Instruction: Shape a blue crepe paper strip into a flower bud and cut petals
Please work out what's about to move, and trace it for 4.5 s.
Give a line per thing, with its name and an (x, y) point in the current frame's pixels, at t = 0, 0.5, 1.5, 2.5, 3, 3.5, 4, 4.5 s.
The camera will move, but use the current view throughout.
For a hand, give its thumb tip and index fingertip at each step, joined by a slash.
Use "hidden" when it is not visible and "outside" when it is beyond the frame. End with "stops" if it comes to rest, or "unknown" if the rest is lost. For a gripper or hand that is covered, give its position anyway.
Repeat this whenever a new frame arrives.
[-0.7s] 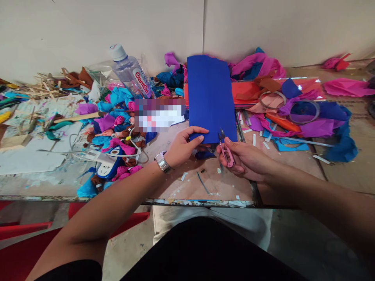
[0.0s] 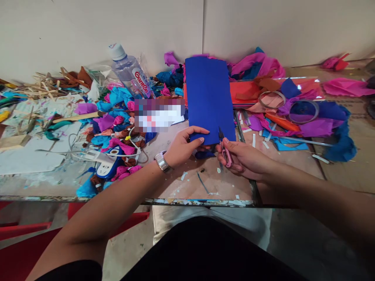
blue crepe paper sheet: (209, 101) (209, 101) (209, 101) (209, 103) (209, 103) (211, 103) (211, 107) (210, 109)
right hand: (220, 138)/(219, 152) (220, 138)/(220, 152) (220, 138)/(215, 150) (220, 136)/(218, 150) (223, 133)/(219, 150) (224, 132)/(221, 149) (222, 135)/(222, 157) (220, 137)/(224, 156)

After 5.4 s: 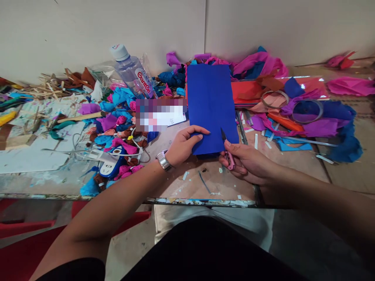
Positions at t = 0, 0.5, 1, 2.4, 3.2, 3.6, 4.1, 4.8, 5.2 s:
blue crepe paper sheet: (212, 108) (211, 109) (211, 109) (213, 114) (212, 114) (212, 114) stops

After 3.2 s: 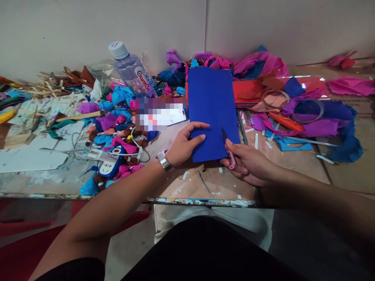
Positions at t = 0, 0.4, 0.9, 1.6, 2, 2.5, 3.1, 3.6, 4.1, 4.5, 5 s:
blue crepe paper sheet: (212, 113) (213, 114) (213, 114) (213, 114) (213, 116) (213, 117) (214, 120) (214, 119) (215, 123) (215, 123) (214, 126)
left hand: (205, 137)/(208, 128) (206, 137)/(208, 128) (205, 138)/(209, 128) (205, 138)/(209, 128) (206, 139)/(210, 128) (206, 139)/(211, 129) (206, 142)/(211, 130) (208, 136)/(210, 130) (209, 142)/(212, 133) (209, 143)/(213, 134) (209, 141)/(214, 136)
right hand: (224, 141)/(229, 156) (223, 141)/(227, 157) (224, 140)/(229, 155) (224, 140)/(228, 156) (223, 139)/(228, 156) (222, 140)/(227, 157) (224, 138)/(227, 154) (224, 137)/(223, 151) (225, 137)/(228, 154) (224, 137)/(230, 154) (225, 135)/(231, 152)

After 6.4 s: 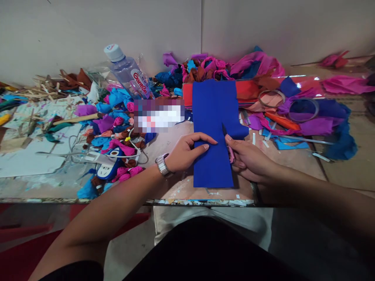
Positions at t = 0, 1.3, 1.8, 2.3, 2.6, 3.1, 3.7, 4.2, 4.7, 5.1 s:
blue crepe paper sheet: (214, 131) (214, 132) (210, 137) (207, 139) (208, 139) (207, 140) (207, 141) (208, 145) stops
pink-handled thread snips: (229, 148) (229, 147) (227, 150) stops
left hand: (210, 146)/(215, 143) (212, 152)/(213, 131) (211, 140)/(209, 131) (207, 138)/(207, 131) (207, 139)/(207, 133) (207, 140)/(208, 133) (206, 140)/(207, 134) (208, 146)/(208, 130) stops
right hand: (224, 135)/(230, 153) (224, 134)/(230, 153) (223, 135)/(223, 150) (221, 138)/(223, 155) stops

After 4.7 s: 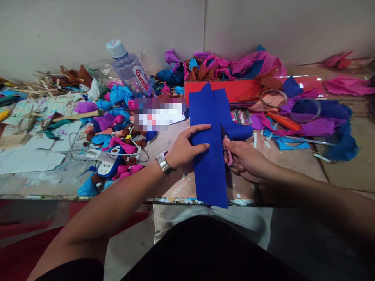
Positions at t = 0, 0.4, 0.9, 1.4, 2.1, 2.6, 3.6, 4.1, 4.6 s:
left hand: (210, 146)/(210, 127) (211, 148)/(212, 128) (211, 147)/(211, 127) (212, 148)/(213, 128) (212, 147)/(210, 123) (212, 147)/(210, 123) (211, 147)/(209, 123) (212, 147)/(209, 123) (215, 152)/(212, 122)

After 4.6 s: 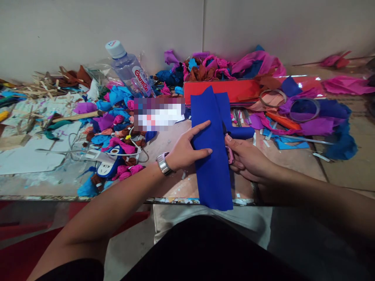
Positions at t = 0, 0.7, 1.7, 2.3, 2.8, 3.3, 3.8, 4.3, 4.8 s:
blue crepe paper sheet: (212, 146) (213, 147) (213, 151) (214, 155) (207, 152) stops
left hand: (214, 152)/(211, 122) (215, 152)/(212, 122) (215, 149)/(209, 120) (212, 144)/(214, 123) (208, 136)/(207, 125) (212, 145)/(208, 125) stops

